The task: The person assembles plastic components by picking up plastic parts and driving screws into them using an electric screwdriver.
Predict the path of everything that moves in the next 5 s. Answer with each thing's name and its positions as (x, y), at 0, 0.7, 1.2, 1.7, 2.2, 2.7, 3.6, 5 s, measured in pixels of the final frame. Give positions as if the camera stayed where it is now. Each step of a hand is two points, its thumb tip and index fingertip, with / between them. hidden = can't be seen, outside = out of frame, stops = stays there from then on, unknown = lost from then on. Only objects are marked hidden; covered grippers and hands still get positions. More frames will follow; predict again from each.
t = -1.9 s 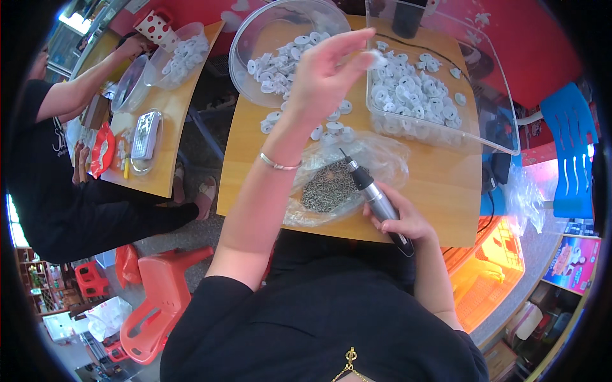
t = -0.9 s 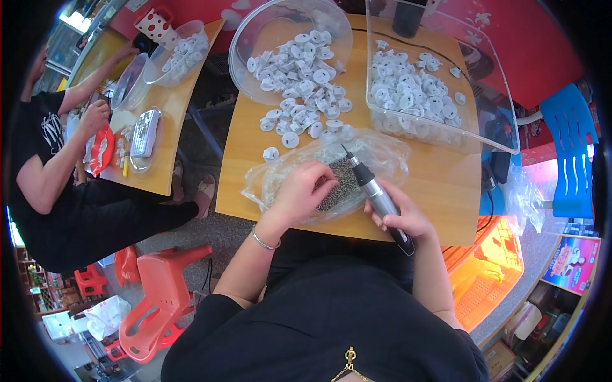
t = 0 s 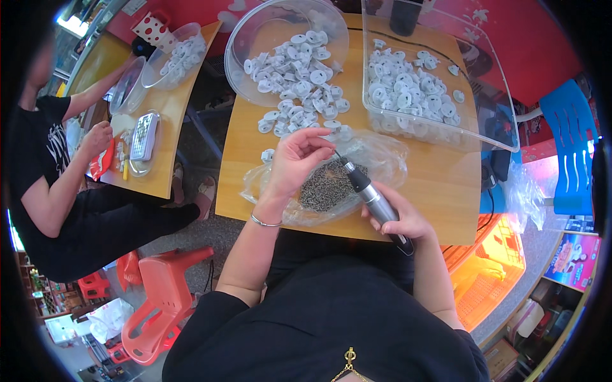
white round plastic part: (268, 156) (268, 156) (268, 156) (268, 156) (268, 156) (268, 147) (267, 132) (325, 151)
left hand: (331, 149)/(331, 130) (331, 149)/(335, 127) (331, 149)/(337, 128) (330, 148)/(339, 126) (332, 148)/(341, 126) (319, 140)/(321, 116) (255, 128)/(267, 117) (318, 143)/(329, 138)

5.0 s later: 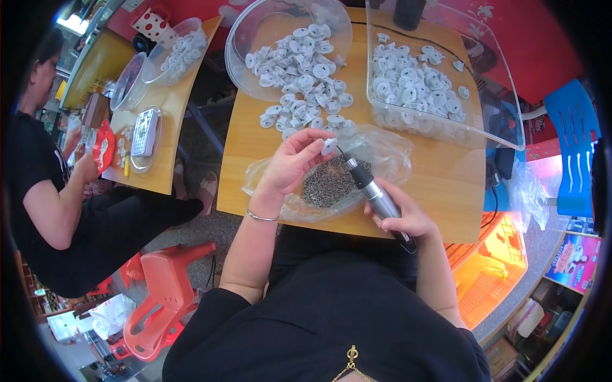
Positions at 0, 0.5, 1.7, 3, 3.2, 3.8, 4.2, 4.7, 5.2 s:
white round plastic part: (328, 146) (330, 147) (331, 148) (330, 151) (330, 150) (330, 150) (321, 117) (344, 87) (319, 133)
left hand: (320, 138)/(332, 133) (323, 141)/(333, 135) (328, 144)/(335, 138) (326, 140)/(334, 139) (324, 139)/(334, 139) (329, 142)/(335, 141) (308, 104)/(325, 104) (329, 71)/(346, 72) (310, 119)/(323, 115)

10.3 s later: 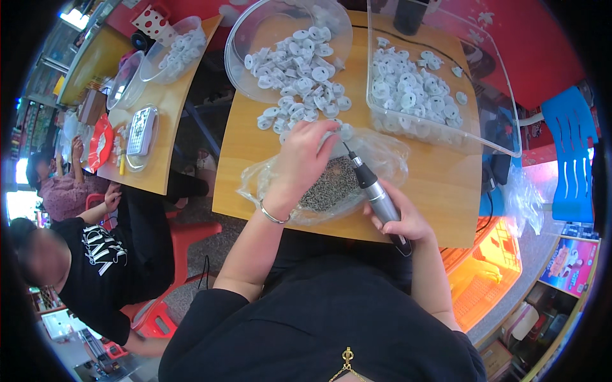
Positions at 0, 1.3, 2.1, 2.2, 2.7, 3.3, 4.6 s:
white round plastic part: hidden (325, 136) (330, 145) stops
small metal screw: (344, 143) (337, 148) (337, 147) (337, 147) (336, 149) stops
left hand: (331, 133)/(333, 118) (316, 129)/(328, 121) (323, 139)/(334, 132) (323, 139)/(333, 132) (324, 140)/(333, 133) (326, 143)/(333, 134) (326, 146)/(333, 139)

